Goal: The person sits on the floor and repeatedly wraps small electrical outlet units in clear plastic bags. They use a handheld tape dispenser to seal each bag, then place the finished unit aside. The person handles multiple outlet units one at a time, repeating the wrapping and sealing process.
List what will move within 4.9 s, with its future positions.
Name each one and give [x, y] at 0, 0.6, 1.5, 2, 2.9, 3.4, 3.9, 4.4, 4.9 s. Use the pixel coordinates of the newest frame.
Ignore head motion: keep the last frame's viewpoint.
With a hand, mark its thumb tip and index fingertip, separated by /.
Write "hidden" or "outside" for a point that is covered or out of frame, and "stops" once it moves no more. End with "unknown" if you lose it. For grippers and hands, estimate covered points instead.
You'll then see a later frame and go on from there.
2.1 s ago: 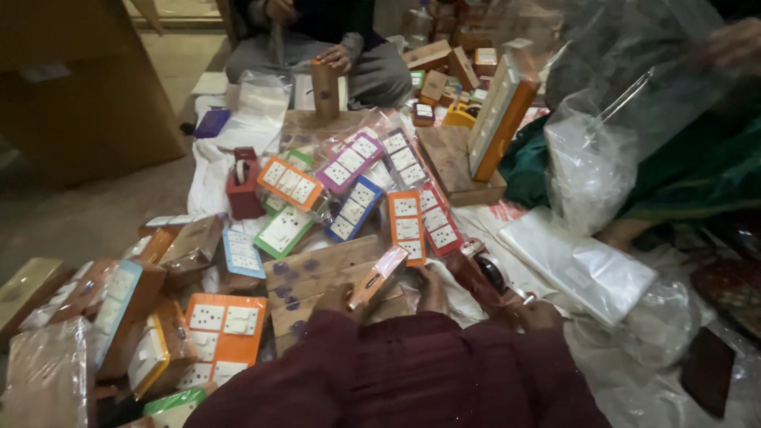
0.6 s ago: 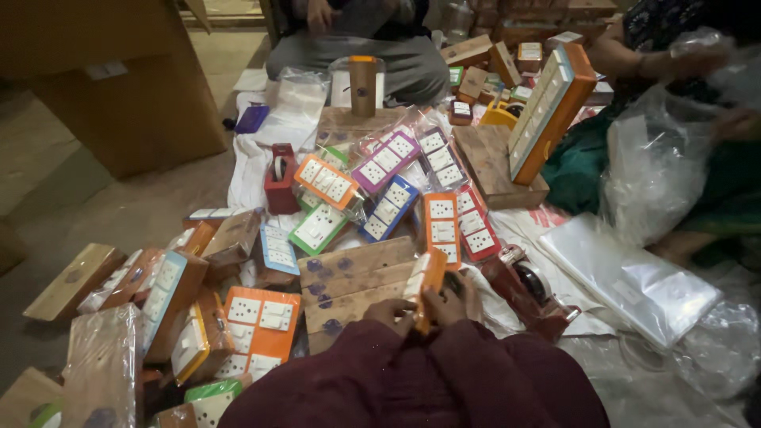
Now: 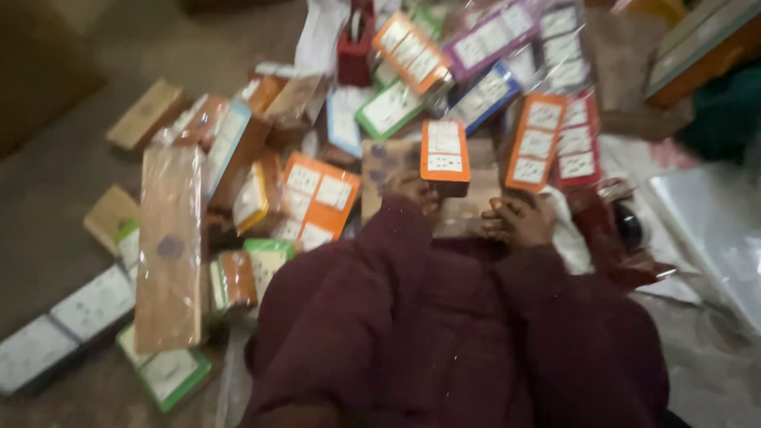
orange outlet unit in clear plastic: [445, 155] [446, 153] [369, 135] [210, 196] [232, 188] stops
orange outlet unit in clear plastic: [536, 143] [536, 143] [536, 143] [536, 143] [536, 143] [542, 143] [464, 191] [488, 201] [463, 205]
left hand: [425, 168]/[426, 172] [460, 165]/[426, 157] [394, 137]/[387, 143] [246, 188]/[224, 167] [409, 183]/[400, 161] [440, 197]/[429, 179] [440, 171]/[468, 180] [478, 188]/[462, 182] [420, 158]/[416, 157]
right hand: [502, 201]/[498, 198] [473, 201]/[496, 179] [493, 210]/[489, 190] [488, 188]/[486, 189] [513, 174]/[530, 167] [512, 159]/[570, 128] [507, 208]/[525, 190] [481, 225]/[510, 186] [494, 212]/[481, 192]

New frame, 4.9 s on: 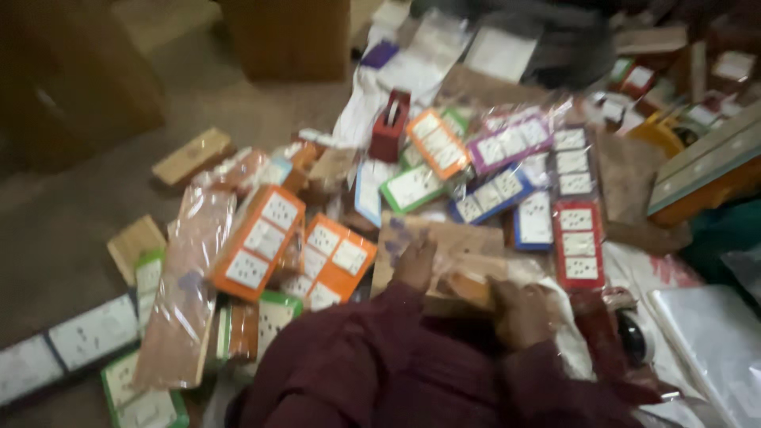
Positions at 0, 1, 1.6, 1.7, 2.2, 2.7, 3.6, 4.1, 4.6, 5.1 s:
orange outlet unit in clear plastic: [470, 291] [471, 295] [486, 293] [483, 292] [466, 293] [486, 294] [478, 297] [482, 297] [479, 298] [477, 290]
left hand: [434, 239]/[429, 236] [437, 264]/[431, 234] [444, 252]/[444, 233] [444, 249]/[446, 233] [404, 238]/[402, 233] [480, 287]/[477, 270] [459, 285]/[459, 283] [460, 292]/[462, 286] [463, 288]/[462, 286] [465, 277]/[462, 277]
right hand: [499, 303]/[488, 281] [518, 304]/[512, 299] [569, 300]/[567, 293] [558, 293]/[559, 282] [498, 279]/[495, 278] [485, 281]/[483, 273] [530, 277]/[527, 271] [530, 294]/[534, 274] [487, 297]/[485, 291] [492, 284]/[489, 281]

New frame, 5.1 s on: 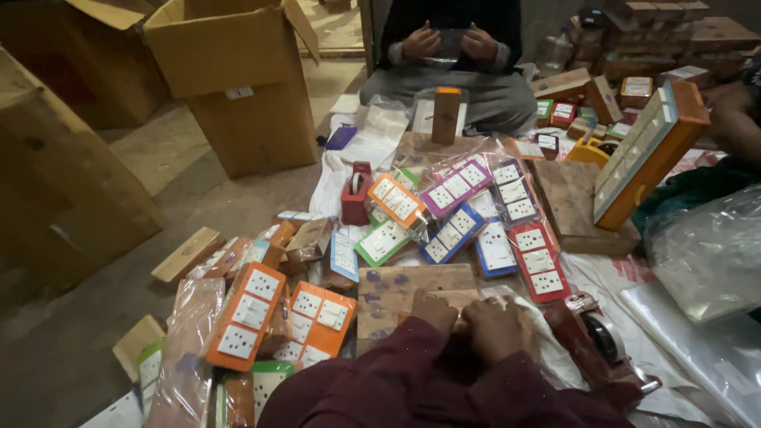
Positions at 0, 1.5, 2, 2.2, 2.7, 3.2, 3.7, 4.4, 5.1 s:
left hand: [452, 318]/[450, 319] [446, 302]/[442, 302] [400, 310]/[401, 310] [392, 318]/[398, 315] [452, 326]/[452, 298] [455, 337]/[445, 311] [448, 335]/[441, 311] [457, 327]/[454, 314] [465, 333]/[454, 309]
right hand: [476, 320]/[473, 317] [470, 319]/[468, 311] [474, 325]/[469, 320] [482, 328]/[473, 324] [477, 339]/[471, 325] [655, 365]/[662, 365] [651, 409]/[656, 405] [486, 319]/[489, 316] [486, 339]/[492, 316]

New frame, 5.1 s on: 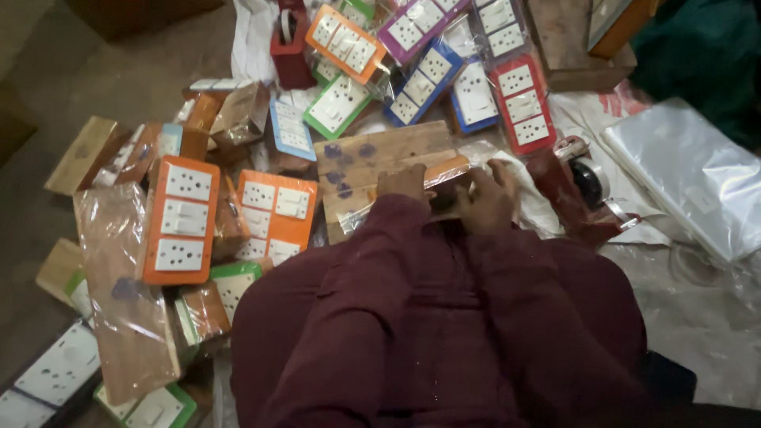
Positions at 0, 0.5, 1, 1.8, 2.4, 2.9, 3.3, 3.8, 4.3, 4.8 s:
orange outlet unit in clear plastic: [433, 187] [428, 181] [435, 174] [431, 164] [437, 166] [441, 170] [424, 182] [435, 183] [429, 190] [429, 181]
left hand: [436, 192]/[423, 169] [398, 194]/[385, 167] [404, 202]/[393, 170] [411, 199]/[391, 175] [411, 196]/[395, 180] [411, 209]/[397, 183] [374, 181]/[370, 170] [428, 198]/[416, 175] [439, 207]/[432, 173] [436, 181]/[427, 177]
right hand: [458, 194]/[464, 171] [459, 202]/[444, 163] [606, 192]/[618, 193] [607, 232]/[609, 221] [414, 185]/[422, 197] [436, 201]/[449, 186] [442, 188]/[455, 158] [452, 196]/[460, 161] [431, 179]/[438, 175] [422, 150]/[429, 159]

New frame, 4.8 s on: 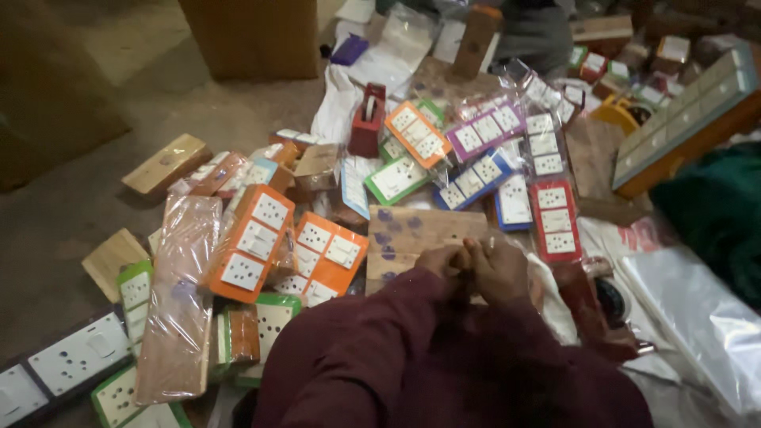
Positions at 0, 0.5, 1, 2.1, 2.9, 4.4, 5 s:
orange outlet unit in clear plastic: [465, 266] [484, 267] [488, 266] [481, 272] [472, 269] stops
left hand: [470, 268]/[461, 262] [464, 274]/[462, 259] [469, 272]/[479, 256] [464, 281]/[475, 257] [467, 273]/[462, 230] [463, 272]/[462, 262] [462, 268]/[462, 259]
right hand: [469, 238]/[472, 247] [497, 243]/[503, 229] [533, 264]/[535, 252] [501, 297]/[501, 262] [493, 277]/[486, 266] [625, 356]/[629, 355] [627, 362]/[626, 353]

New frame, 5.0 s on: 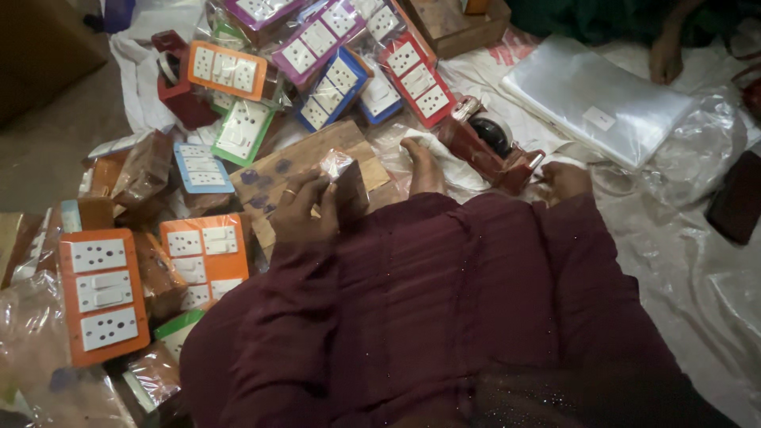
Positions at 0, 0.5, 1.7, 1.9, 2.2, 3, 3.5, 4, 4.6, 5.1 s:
orange outlet unit in clear plastic: [341, 181] [348, 176] [342, 181] [340, 182] [344, 180] [372, 184] [373, 185] [360, 187] [346, 174] [353, 176]
left hand: [331, 188]/[326, 179] [358, 194]/[348, 181] [342, 193]/[318, 182] [353, 190]/[311, 160] [353, 192]/[333, 171] [369, 205]/[362, 199] [363, 203]/[354, 193] [350, 189]/[333, 161] [366, 202]/[353, 170] [371, 195]/[363, 179]
right hand: [541, 172]/[539, 165] [509, 146]/[503, 141] [536, 139]/[543, 134] [529, 153]/[534, 154] [561, 187]/[552, 172] [386, 174]/[406, 179] [395, 199]/[397, 197] [380, 177]/[391, 137] [402, 160]/[407, 153] [368, 194]/[360, 180]

